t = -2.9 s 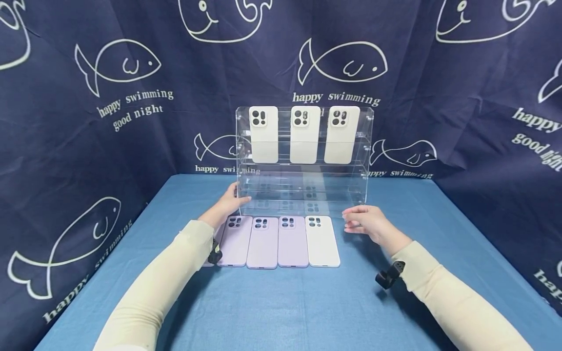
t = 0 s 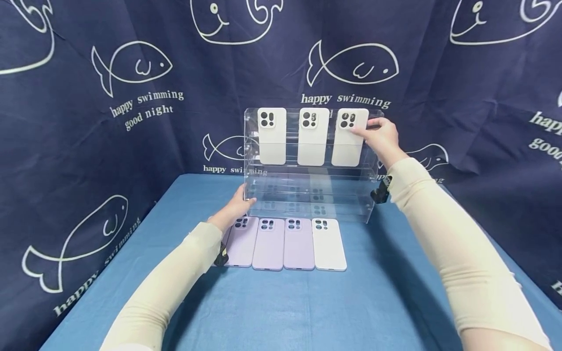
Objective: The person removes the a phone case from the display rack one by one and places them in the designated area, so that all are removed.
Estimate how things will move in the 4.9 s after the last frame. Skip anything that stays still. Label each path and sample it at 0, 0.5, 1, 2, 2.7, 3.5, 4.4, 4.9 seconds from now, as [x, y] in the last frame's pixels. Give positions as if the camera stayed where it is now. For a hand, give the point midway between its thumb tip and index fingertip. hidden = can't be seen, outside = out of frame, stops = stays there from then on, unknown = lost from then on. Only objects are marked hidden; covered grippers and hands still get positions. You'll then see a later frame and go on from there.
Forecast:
white phone case: [350, 137] [349, 137] [350, 132] [356, 115] [361, 136] [358, 168] [366, 211] [366, 229]
right hand: [366, 127] [365, 131] [365, 127] [374, 109] [379, 128] [376, 158] [383, 197] [380, 216]

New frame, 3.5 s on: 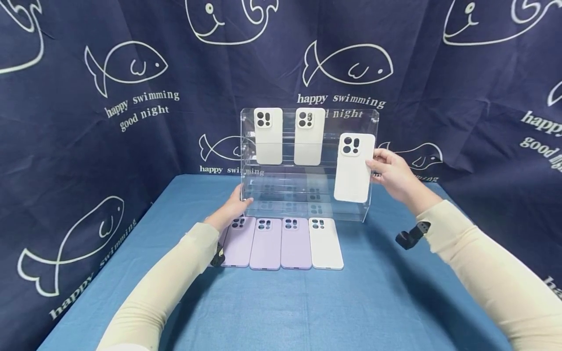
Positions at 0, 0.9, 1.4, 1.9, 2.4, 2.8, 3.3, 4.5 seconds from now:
white phone case: [354, 168] [362, 209] [362, 228] [359, 239] [358, 242] [356, 243] stops
right hand: [371, 157] [378, 196] [376, 215] [372, 226] [371, 231] stops

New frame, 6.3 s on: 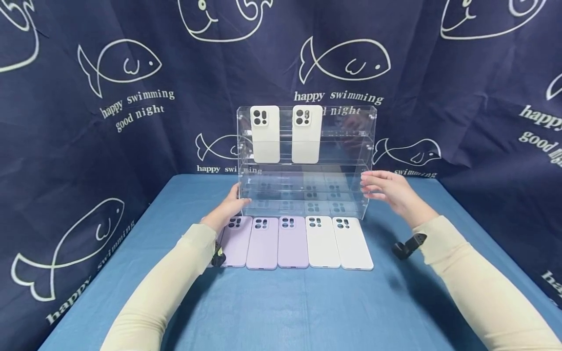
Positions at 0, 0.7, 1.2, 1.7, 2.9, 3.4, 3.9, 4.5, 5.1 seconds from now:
white phone case: [306, 135] [306, 135] [306, 135] [306, 135] [307, 134] [308, 130] [314, 118] [322, 106] [350, 137]
right hand: [367, 177] [354, 144] [342, 123] [334, 116] [323, 129] [323, 125] [328, 114] [337, 102] [366, 132]

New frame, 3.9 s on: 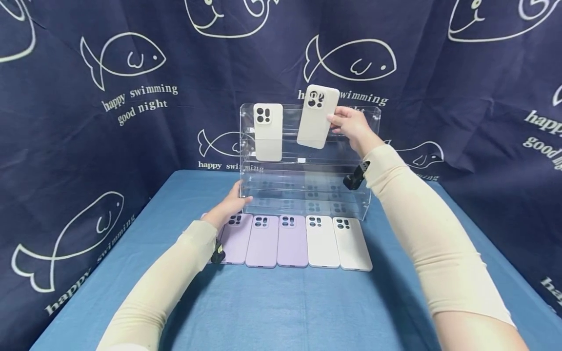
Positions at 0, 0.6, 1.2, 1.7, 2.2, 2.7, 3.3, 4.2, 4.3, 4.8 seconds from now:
white phone case: [317, 117] [327, 106] [353, 137] [369, 172] [382, 194] [391, 218] [390, 240] [383, 245] stops
right hand: [332, 114] [342, 101] [369, 132] [386, 166] [400, 188] [408, 209] [402, 232] [396, 237] stops

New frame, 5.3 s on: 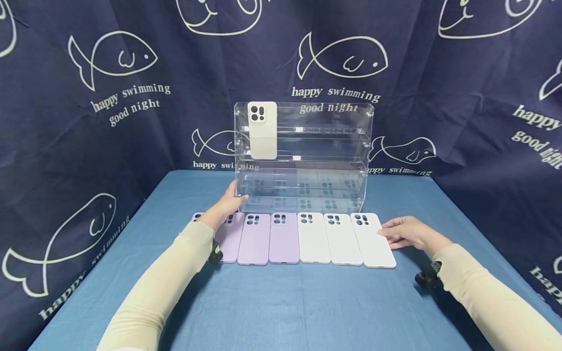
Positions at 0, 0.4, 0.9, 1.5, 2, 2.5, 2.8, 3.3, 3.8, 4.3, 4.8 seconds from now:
right hand: [386, 232] [385, 233] [384, 234] [385, 230] [384, 223] [380, 210] [377, 200] [372, 182] [353, 157] [324, 135] [293, 120]

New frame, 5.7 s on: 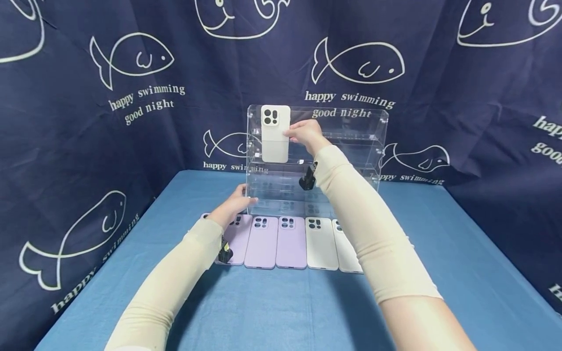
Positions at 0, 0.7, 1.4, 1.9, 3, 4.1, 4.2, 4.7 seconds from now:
white phone case: [276, 134] [277, 125] [286, 104] [293, 109] [329, 128] [382, 173] [386, 178] [407, 212]
right hand: [291, 132] [289, 122] [301, 101] [309, 107] [347, 124] [399, 166] [404, 171] [422, 198]

